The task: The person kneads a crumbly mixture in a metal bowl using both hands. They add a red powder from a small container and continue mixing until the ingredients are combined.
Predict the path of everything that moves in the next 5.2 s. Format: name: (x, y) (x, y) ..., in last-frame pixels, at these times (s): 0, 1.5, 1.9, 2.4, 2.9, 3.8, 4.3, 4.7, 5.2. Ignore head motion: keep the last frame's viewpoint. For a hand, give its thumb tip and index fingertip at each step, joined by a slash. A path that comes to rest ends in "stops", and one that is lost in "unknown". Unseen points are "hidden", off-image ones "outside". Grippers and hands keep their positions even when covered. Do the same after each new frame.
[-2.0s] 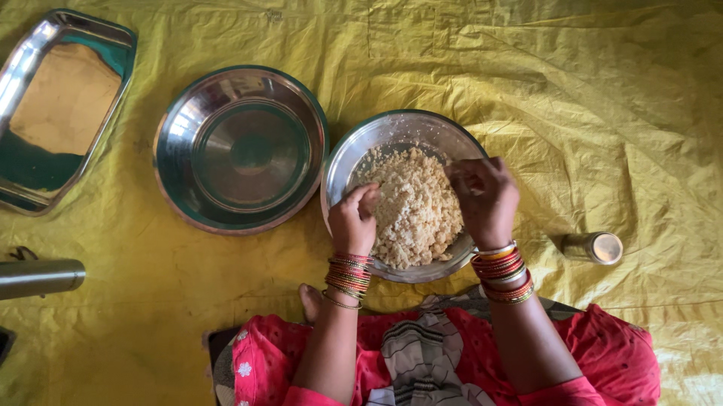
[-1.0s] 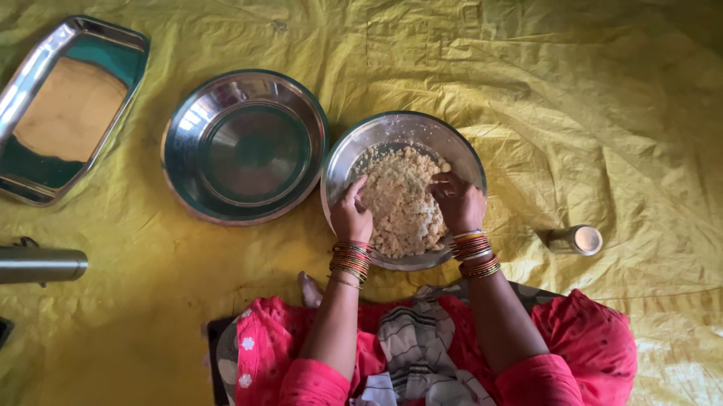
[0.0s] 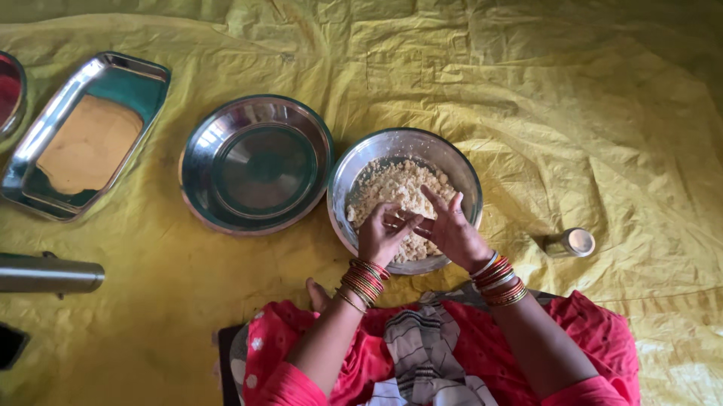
left hand: (420, 219)/(399, 207) (413, 223)/(413, 217) (403, 218)/(413, 210) (365, 196)/(359, 188) (372, 204)/(380, 198) (358, 189)/(379, 186) (357, 189)/(401, 197) (366, 191)/(406, 204) (380, 199)/(379, 201)
right hand: (463, 198)/(419, 186) (459, 185)/(407, 187) (461, 181)/(408, 184) (472, 175)/(416, 171) (453, 185)/(405, 184) (399, 229)/(396, 204) (411, 210)/(422, 204) (418, 206)/(415, 196) (425, 201)/(432, 201)

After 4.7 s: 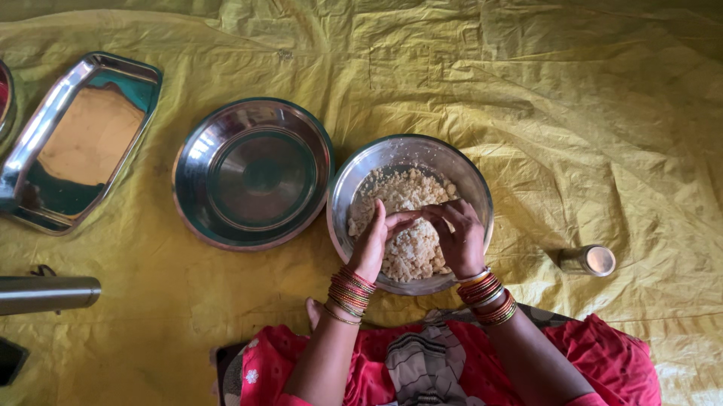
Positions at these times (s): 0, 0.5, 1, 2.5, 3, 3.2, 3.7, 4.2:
left hand: (373, 201)/(417, 213) (389, 208)/(387, 209) (393, 217)/(389, 218) (393, 212)/(355, 194) (396, 209)/(395, 196) (392, 215)/(393, 207) (367, 206)/(362, 195) (381, 218)/(391, 208)
right hand: (430, 217)/(427, 206) (438, 209)/(446, 208) (445, 202)/(434, 198) (437, 213)/(467, 184) (420, 222)/(430, 186) (411, 227)/(418, 199) (443, 202)/(452, 185) (455, 207)/(442, 188)

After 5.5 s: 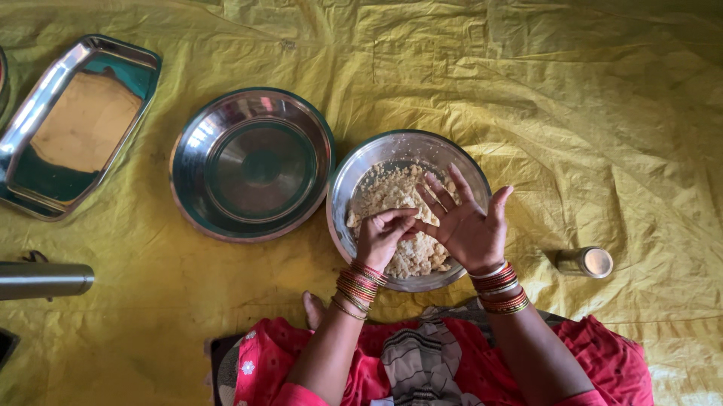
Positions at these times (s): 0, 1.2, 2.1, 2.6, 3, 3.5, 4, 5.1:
left hand: (410, 220)/(414, 211) (401, 207)/(408, 185) (354, 196)/(386, 182) (368, 200)/(389, 180) (394, 215)/(412, 192) (410, 213)/(404, 218) (390, 202)/(395, 184) (368, 195)/(338, 178)
right hand: (512, 188)/(446, 166) (415, 238)/(412, 213) (379, 283)/(382, 235) (387, 268)/(392, 219) (412, 231)/(418, 197) (492, 180)/(426, 185) (478, 186)/(417, 187) (394, 281)/(394, 229)

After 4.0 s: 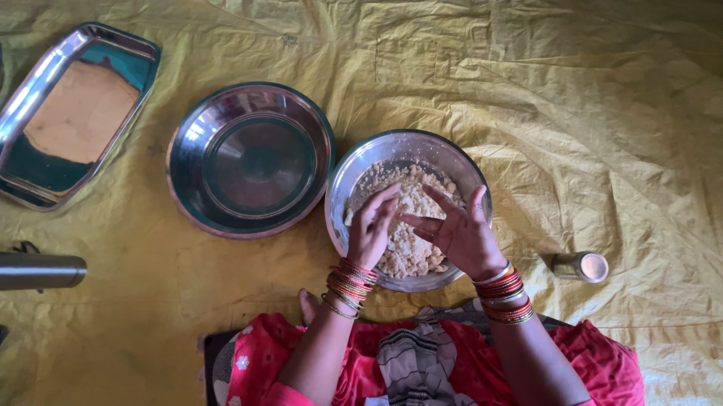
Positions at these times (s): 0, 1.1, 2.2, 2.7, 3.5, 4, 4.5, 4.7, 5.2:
left hand: (393, 201)/(398, 183) (370, 193)/(339, 176) (362, 217)/(392, 186) (382, 205)/(369, 184) (363, 209)/(392, 189) (395, 231)/(465, 228) (390, 214)/(399, 183) (391, 207)/(389, 179) (341, 182)/(348, 162)
right hand: (484, 188)/(419, 187) (397, 283)/(396, 229) (397, 270)/(416, 201) (383, 294)/(401, 218) (377, 278)/(404, 212) (464, 185)/(460, 164) (410, 240)/(401, 220) (409, 254)/(399, 232) (404, 256)/(378, 249)

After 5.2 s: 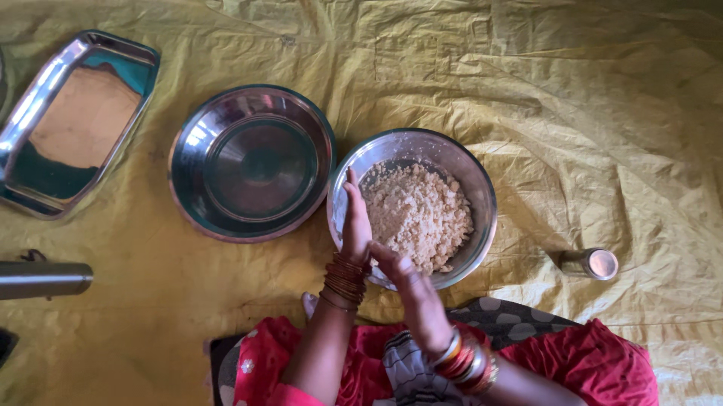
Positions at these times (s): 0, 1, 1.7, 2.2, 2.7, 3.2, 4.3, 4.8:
left hand: (344, 186)/(351, 165) (430, 237)/(422, 226) (368, 194)/(362, 184) (354, 203)/(351, 194) (389, 216)/(390, 202) (396, 210)/(399, 228) (367, 199)/(385, 212) (422, 231)/(401, 194)
right hand: (408, 258)/(382, 252) (421, 225)/(465, 172) (452, 200)/(456, 198) (444, 204)/(451, 203) (452, 220)/(431, 207) (450, 237)/(389, 228) (452, 218)/(403, 198) (486, 213)/(441, 180)

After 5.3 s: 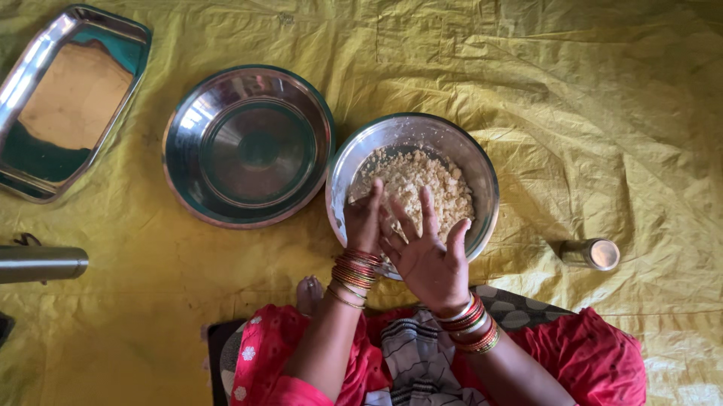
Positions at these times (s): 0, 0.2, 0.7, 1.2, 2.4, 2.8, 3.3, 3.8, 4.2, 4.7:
left hand: (375, 183)/(380, 212) (338, 181)/(396, 198) (354, 199)/(400, 169) (379, 213)/(450, 192) (430, 264)/(446, 206) (435, 270)/(458, 209) (399, 204)/(403, 197) (398, 199)/(388, 200) (369, 193)/(377, 172) (381, 193)/(374, 184)
right hand: (470, 220)/(422, 186) (461, 218)/(416, 190) (403, 264)/(399, 208) (489, 178)/(450, 161) (452, 202)/(469, 162) (456, 190)/(472, 167) (461, 188)/(466, 190) (456, 195)/(456, 175) (462, 187)/(459, 190) (456, 189)/(447, 186)

